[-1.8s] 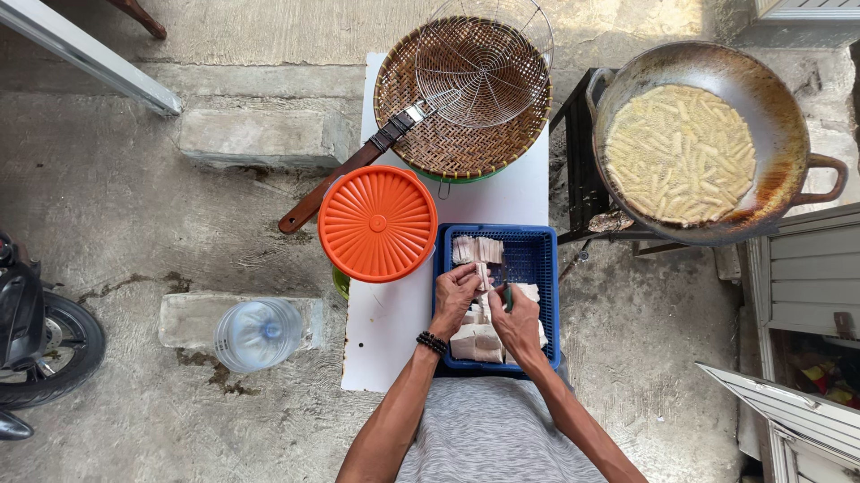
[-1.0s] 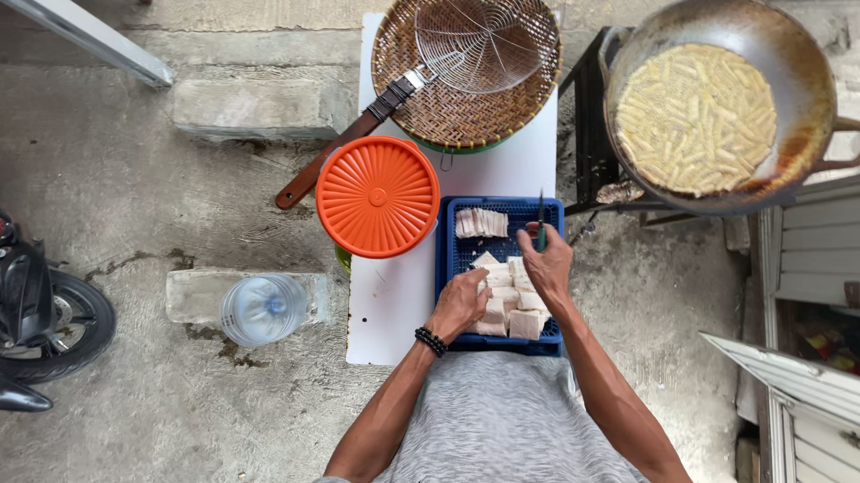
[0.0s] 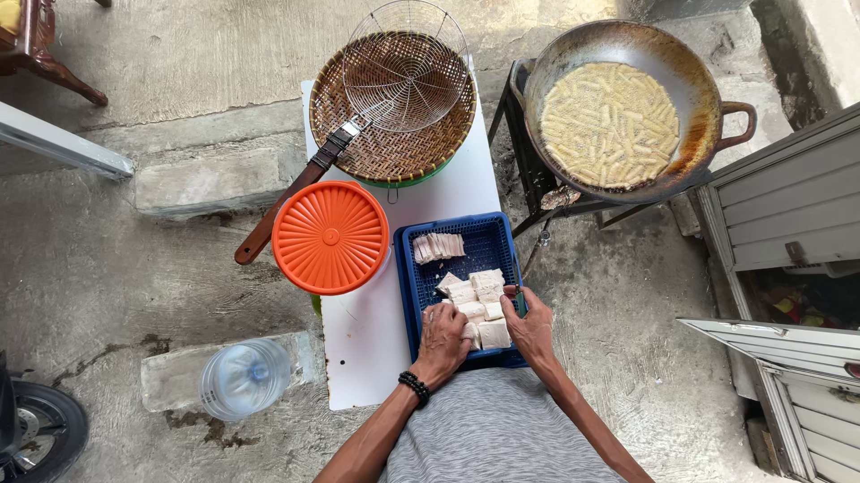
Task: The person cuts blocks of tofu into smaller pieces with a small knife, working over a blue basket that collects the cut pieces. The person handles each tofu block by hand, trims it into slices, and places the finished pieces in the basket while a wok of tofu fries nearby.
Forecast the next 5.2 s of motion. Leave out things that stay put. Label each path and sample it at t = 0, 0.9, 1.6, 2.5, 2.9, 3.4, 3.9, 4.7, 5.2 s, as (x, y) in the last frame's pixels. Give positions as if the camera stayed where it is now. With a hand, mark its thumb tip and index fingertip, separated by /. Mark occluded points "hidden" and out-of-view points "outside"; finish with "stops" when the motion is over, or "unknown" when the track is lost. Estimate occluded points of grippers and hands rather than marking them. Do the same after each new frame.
small green-handled knife: (519, 293) (463, 293) (462, 289) (488, 254) (486, 242) (461, 279) (463, 280) (466, 279) (491, 256)
white tofu block: (449, 309) (439, 278) (435, 281) (459, 263) (436, 255) (436, 260) (443, 262) (437, 267) (452, 263)
left hand: (465, 338)/(462, 326) (446, 280)/(451, 261) (448, 280)/(449, 267) (478, 262)/(468, 249) (455, 251)/(451, 250) (444, 259)/(450, 248) (450, 265)/(459, 250) (453, 266)/(453, 252) (472, 267)/(473, 250)
right hand: (503, 296)/(507, 289) (464, 306)/(463, 299) (463, 303)/(456, 312) (469, 261)/(471, 262) (462, 252)/(479, 238) (459, 289)/(459, 286) (461, 288)/(464, 292) (463, 289)/(466, 297) (469, 263)/(477, 258)

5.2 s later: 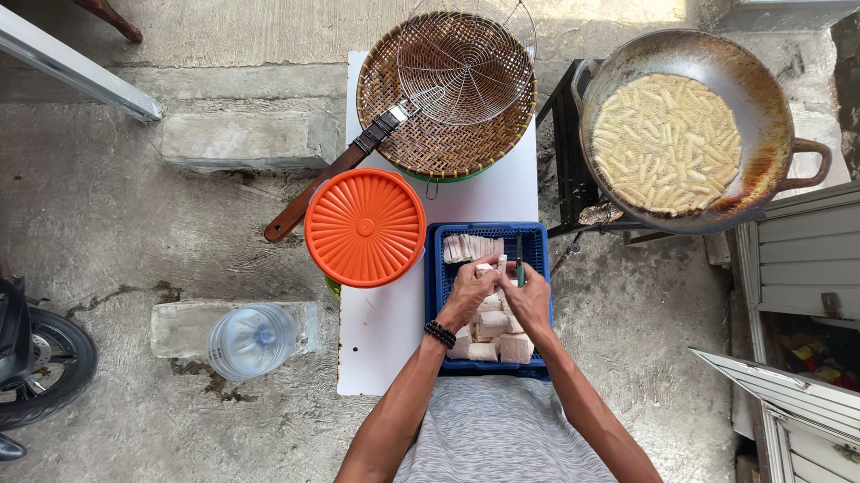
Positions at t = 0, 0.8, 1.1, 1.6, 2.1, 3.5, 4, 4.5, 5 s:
small green-handled knife: (520, 264) (493, 287) (488, 282) (484, 284) (491, 284) (498, 287) (493, 279) (488, 284) (530, 269)
white tofu block: (484, 270) (475, 265) (477, 266) (474, 277) (473, 271) (480, 262) (483, 266) (488, 269) (513, 273)
left hand: (499, 273)/(501, 254) (476, 268)/(479, 246) (481, 272)/(485, 251) (469, 272)/(488, 258) (482, 271)/(482, 255) (481, 265)/(480, 250) (482, 266)/(485, 251) (483, 269)/(487, 254) (509, 261)/(515, 257)
right hand: (497, 268)/(505, 264) (489, 293)/(487, 298) (487, 298)/(487, 300) (484, 298)/(475, 307) (487, 295)/(486, 303) (498, 293)/(498, 293) (494, 292)/(488, 298) (488, 296)/(483, 304) (506, 273)/(519, 270)

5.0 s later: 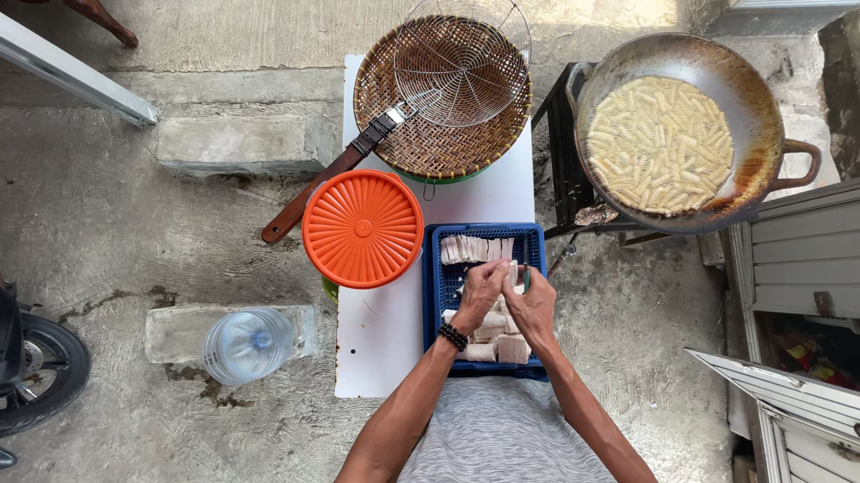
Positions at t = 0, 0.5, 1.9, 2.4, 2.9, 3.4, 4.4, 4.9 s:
small green-handled knife: (527, 270) (544, 268) (563, 312) (520, 307) (498, 300) (496, 292) (496, 292) (522, 260)
white tofu block: (511, 274) (516, 247) (516, 247) (516, 247) (516, 247) (516, 247) (516, 247) hidden
white tofu block: (513, 290) (513, 290) (510, 288) (480, 278) (482, 277) (487, 285) (474, 280) (483, 267)
left hand: (506, 262)/(512, 258) (488, 264)/(483, 260) (512, 312)/(525, 295) (476, 267)/(483, 261) (483, 276)/(488, 262) (483, 280)/(497, 265) (481, 280)/(486, 266) (497, 273)/(488, 253)
right hand: (503, 274)/(516, 271) (523, 267)/(540, 259) (546, 312)/(550, 304) (510, 307)/(510, 295) (495, 306)/(495, 301) (495, 303)/(490, 308) (497, 304)/(492, 312) (498, 264)/(501, 266)

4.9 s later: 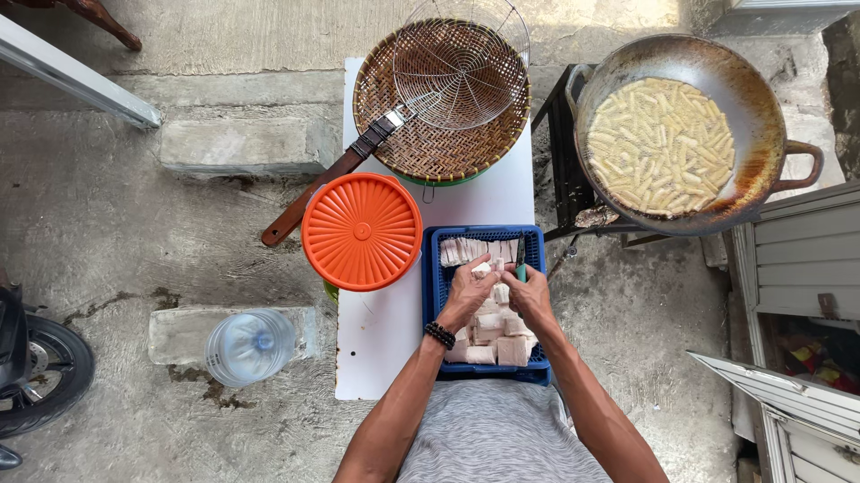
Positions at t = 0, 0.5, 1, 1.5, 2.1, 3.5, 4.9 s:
small green-handled knife: (521, 262) (518, 247) (486, 291) (485, 290) (490, 284) (514, 247) (484, 286)
white tofu block: (482, 270) (462, 267) (470, 271) (476, 274) (469, 273) (464, 254) (475, 280)
left hand: (497, 275)/(488, 255) (480, 264)/(476, 257) (473, 270)/(477, 260) (479, 274)/(484, 262) (484, 272)/(485, 257) (478, 253)/(474, 241) (470, 269)/(483, 261)
right hand: (498, 266)/(500, 268) (496, 246)/(509, 241) (486, 300)/(485, 295) (485, 299)/(488, 303) (489, 297)/(478, 303) (492, 249)/(507, 242) (483, 299)/(476, 312)

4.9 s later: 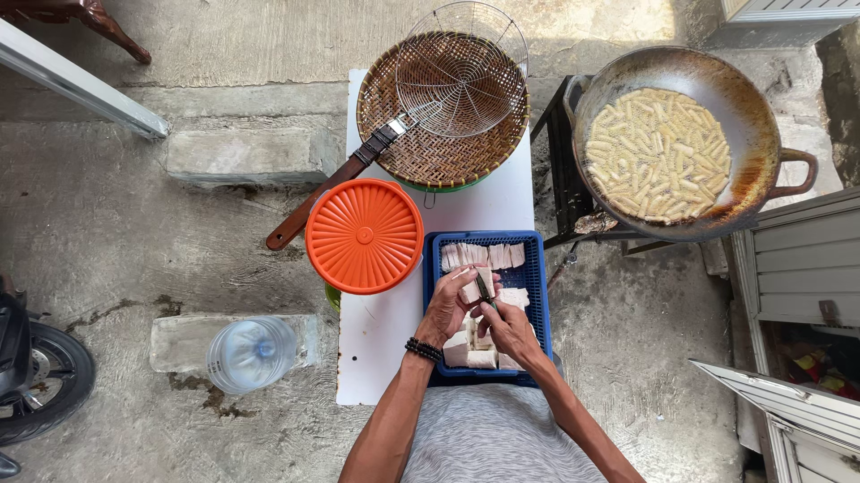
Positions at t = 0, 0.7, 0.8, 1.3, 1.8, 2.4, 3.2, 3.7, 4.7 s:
small green-handled knife: (485, 291) (489, 288) (488, 289) (502, 294) (514, 258) (509, 289) (493, 291) (494, 293) (515, 285)
white tofu block: (476, 284) (467, 279) (468, 277) (468, 280) (480, 263) (466, 274) (484, 275) (487, 275) (492, 280)
left hand: (471, 273)/(484, 265) (479, 277)/(482, 262) (478, 278)/(481, 263) (475, 279)/(482, 263) (491, 266)/(491, 243) (480, 277)/(463, 286) (481, 275)/(483, 262) (481, 274)/(486, 264) (495, 276)/(496, 270)
right hand: (484, 304)/(477, 317) (488, 303)/(484, 311) (488, 304)/(485, 307) (494, 299)/(492, 306) (490, 265)/(492, 267) (492, 289)/(498, 282) (493, 302)/(494, 303) (492, 305)/(494, 308) (507, 286)/(514, 283)

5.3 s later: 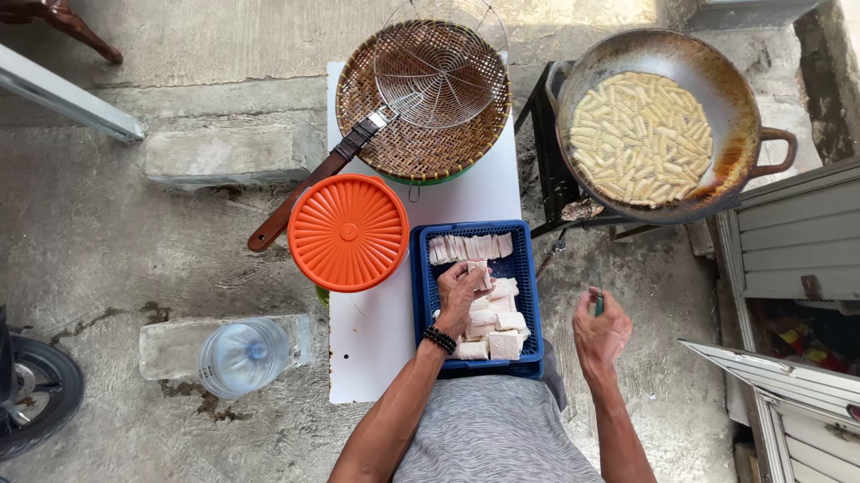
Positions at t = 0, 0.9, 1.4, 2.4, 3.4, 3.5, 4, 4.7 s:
small green-handled knife: (599, 295) (513, 262) (512, 261) (512, 262) (513, 266) (513, 264) (513, 264) (518, 252)
white tofu block: (478, 274) (470, 280) (470, 282) (469, 283) stops
left hand: (484, 267)/(485, 263) (471, 265)/(475, 266) (470, 267)/(475, 269) (469, 266)/(474, 270) (466, 269)/(473, 272) stops
right hand: (586, 292)/(592, 287) (503, 276)/(517, 286) (500, 275)/(517, 281) (499, 274)/(516, 282) (502, 275)/(516, 285) (502, 274)/(516, 283) (498, 272)/(514, 284) (508, 250)/(519, 250)

